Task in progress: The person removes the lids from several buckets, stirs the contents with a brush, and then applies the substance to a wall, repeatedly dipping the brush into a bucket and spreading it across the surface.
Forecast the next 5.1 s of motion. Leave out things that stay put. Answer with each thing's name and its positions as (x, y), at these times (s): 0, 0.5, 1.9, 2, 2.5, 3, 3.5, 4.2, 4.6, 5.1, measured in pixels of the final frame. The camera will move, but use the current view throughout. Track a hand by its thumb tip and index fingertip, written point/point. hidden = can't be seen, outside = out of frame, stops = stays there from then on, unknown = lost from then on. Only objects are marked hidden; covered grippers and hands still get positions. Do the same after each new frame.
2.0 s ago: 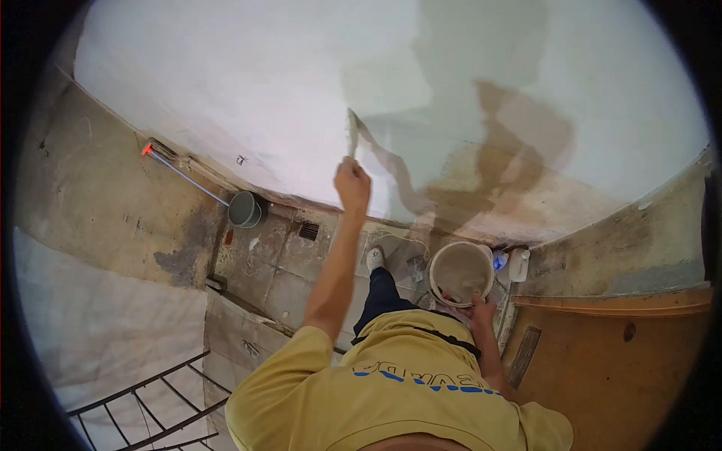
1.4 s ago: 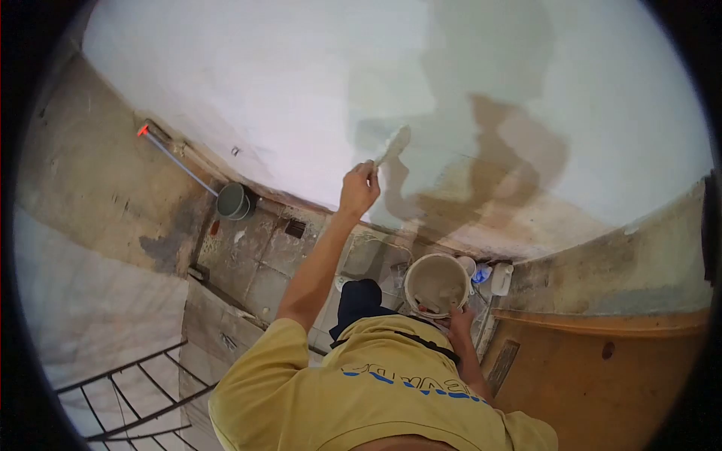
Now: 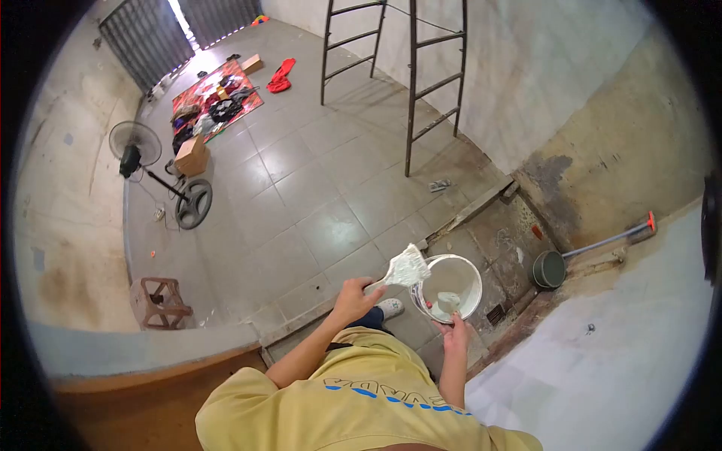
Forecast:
wide paint-covered brush: (402, 271) (516, 302) outside outside outside (543, 446) outside (549, 444) outside outside
white plastic paint bucket: (448, 289) (471, 359) outside outside outside outside outside outside outside outside
left hand: (384, 286)/(376, 283) (494, 297)/(494, 292) outside outside outside (534, 441)/(533, 439) outside (544, 439)/(546, 437) outside outside
right hand: (454, 311)/(454, 306) (463, 381)/(464, 376) outside outside outside outside outside outside outside outside

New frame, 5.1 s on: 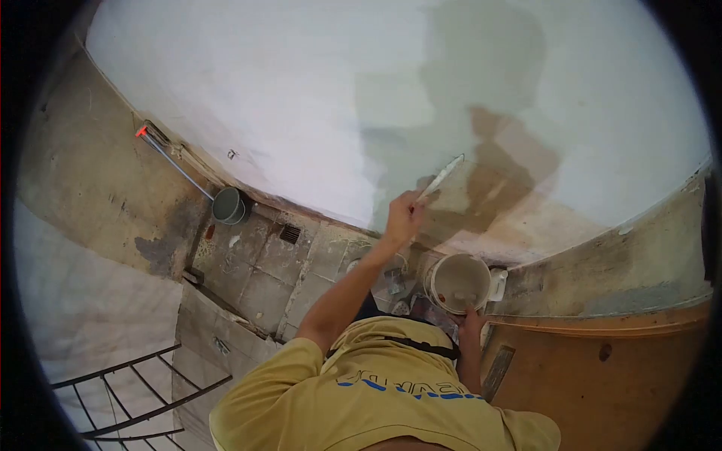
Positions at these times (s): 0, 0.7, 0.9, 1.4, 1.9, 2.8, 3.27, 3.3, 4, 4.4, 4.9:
wide paint-covered brush: (439, 179) (320, 148) (345, 179) (402, 215) (368, 173) (378, 145) (379, 139) (378, 139) (372, 155) (374, 149) (377, 137)
white plastic paint bucket: (461, 284) (465, 287) (464, 283) (457, 259) (451, 264) (471, 268) (467, 252) (467, 252) (462, 283) (477, 283) (479, 265)
left hand: (422, 197)/(421, 185) (308, 167)/(305, 160) (330, 200)/(331, 196) (384, 240)/(394, 240) (364, 198)/(364, 195) (375, 167)/(369, 160) (375, 160)/(370, 162) (374, 161)/(369, 163) (366, 179)/(363, 183) (372, 170)/(369, 171) (370, 151)/(362, 150)
right hand: (468, 300)/(471, 295) (473, 304)/(476, 299) (474, 299)/(476, 293) (473, 279)/(475, 272) (466, 282)/(468, 275) (481, 286)/(485, 284) (480, 268)/(482, 265) (480, 268)/(482, 264) (473, 298)/(475, 295) (486, 300)/(488, 297) (489, 281)/(492, 280)

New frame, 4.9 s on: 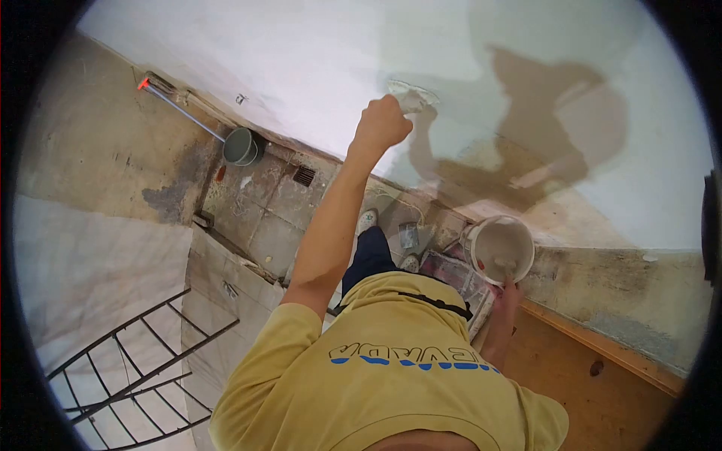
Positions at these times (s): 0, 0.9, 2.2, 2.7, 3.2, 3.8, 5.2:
wide paint-covered brush: (411, 99) (389, 124) (404, 102) (405, 115) (374, 107) (437, 122) (469, 146)
white plastic paint bucket: (501, 250) (495, 293) (495, 287) (496, 288) (489, 285) (489, 287) (495, 299)
left hand: (401, 115)/(391, 113) (389, 152)/(380, 143) (398, 132)/(393, 122) (399, 144)/(393, 134) (383, 136)/(386, 135) (444, 147)/(447, 152) (472, 167)/(475, 170)
right hand: (508, 270)/(511, 267) (494, 310)/(498, 304) (497, 306)/(498, 301) (498, 306)/(499, 304) (493, 305)/(494, 300) (491, 306)/(494, 300) (496, 317)/(499, 312)

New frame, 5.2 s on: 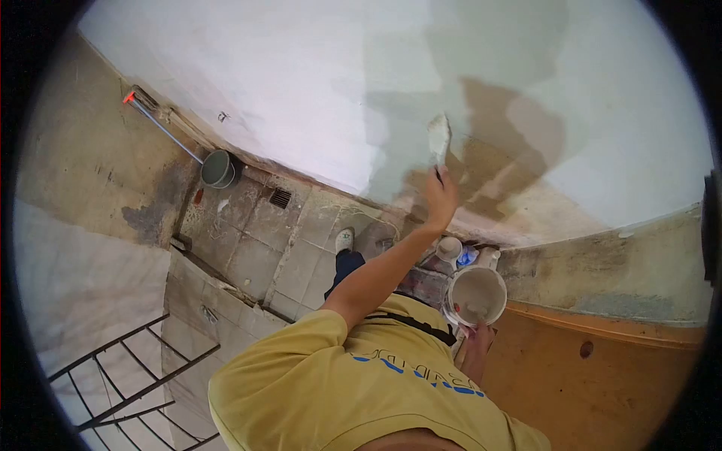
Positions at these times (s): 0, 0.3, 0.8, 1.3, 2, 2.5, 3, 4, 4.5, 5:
wide paint-covered brush: (439, 144) (414, 144) (344, 119) (392, 136) (429, 164) (464, 157) (454, 171) (491, 169) (511, 290) (509, 285)
white plastic paint bucket: (477, 297) (478, 297) (477, 285) (475, 290) (472, 293) (478, 329) (478, 358) (520, 323) (512, 306) (514, 289)
left hand: (443, 163)/(446, 167) (411, 170)/(416, 176) (351, 139)/(357, 138) (387, 158)/(396, 162) (423, 185)/(428, 189) (476, 175)/(476, 183) (463, 193)/(462, 198) (496, 185)/(491, 189) (494, 297)/(483, 292) (498, 294)/(494, 289)
right hand: (480, 313)/(483, 310) (480, 313)/(482, 310) (481, 304)/(482, 300) (482, 306)/(484, 302) (476, 310)/(479, 303) (472, 344)/(475, 343) (469, 378)/(472, 375) (520, 338)/(522, 334) (516, 319)/(515, 312) (517, 306)/(519, 298)

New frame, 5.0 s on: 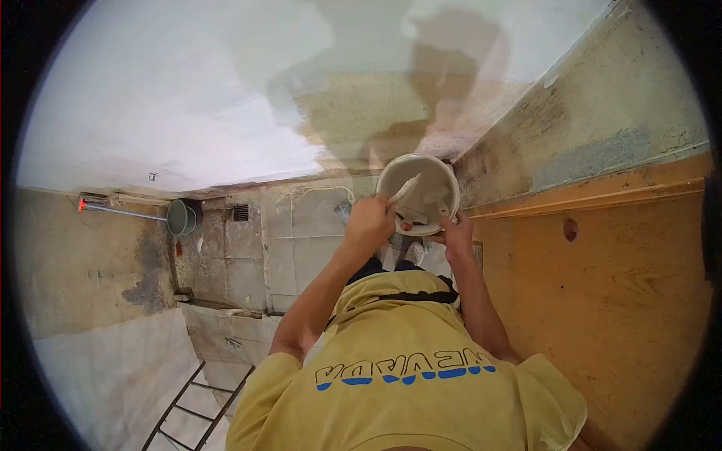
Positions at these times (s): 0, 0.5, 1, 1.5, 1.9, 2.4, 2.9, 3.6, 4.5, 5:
wide paint-covered brush: (403, 193) (419, 199) (417, 216) (386, 233) (366, 223) (365, 205) (365, 205) (368, 195) (364, 198) (352, 168)
white plastic paint bucket: (417, 195) (407, 206) (408, 222) (384, 239) (371, 222) (368, 201) stops
left hand: (393, 208)/(386, 204) (418, 205)/(415, 203) (412, 225)/(410, 221) (387, 243)/(386, 245) (369, 232)/(369, 233) (365, 214)/(365, 213) (361, 213)/(361, 214) (370, 202)/(370, 201) (358, 200)/(360, 203) (332, 184)/(335, 179)
right hand: (441, 211)/(445, 202) (433, 229)/(439, 209) (430, 238)/(433, 226) (404, 246)/(411, 236) (383, 226)/(386, 223) (378, 211)/(377, 209) (421, 346)/(418, 352) (419, 229)/(422, 223) (489, 197)/(498, 200) (495, 195)/(499, 194)

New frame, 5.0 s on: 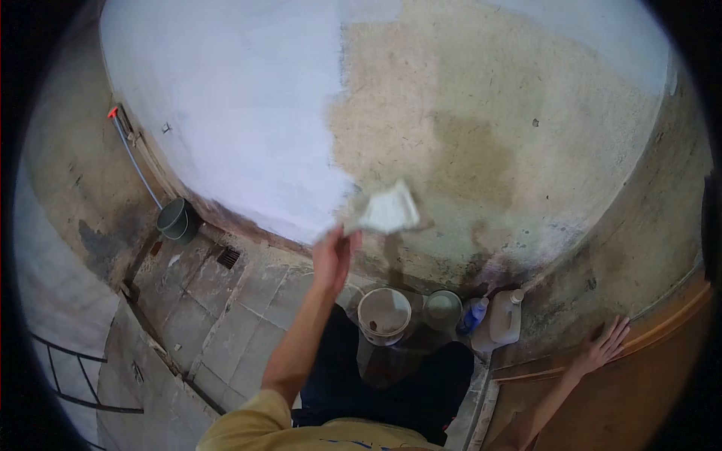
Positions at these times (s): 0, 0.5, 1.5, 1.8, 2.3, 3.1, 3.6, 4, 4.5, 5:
wide paint-covered brush: (384, 213) (331, 8) outside (422, 4) outside (516, 24) outside (583, 63) (389, 278) (386, 311)
left hand: (338, 224)/(347, 221) outside/(319, 4) outside/(323, 6) (428, 9)/(419, 1) outside/(362, 1) (527, 21)/(520, 36) outside (589, 62)/(580, 64) (373, 260)/(376, 271) (386, 299)/(379, 303)

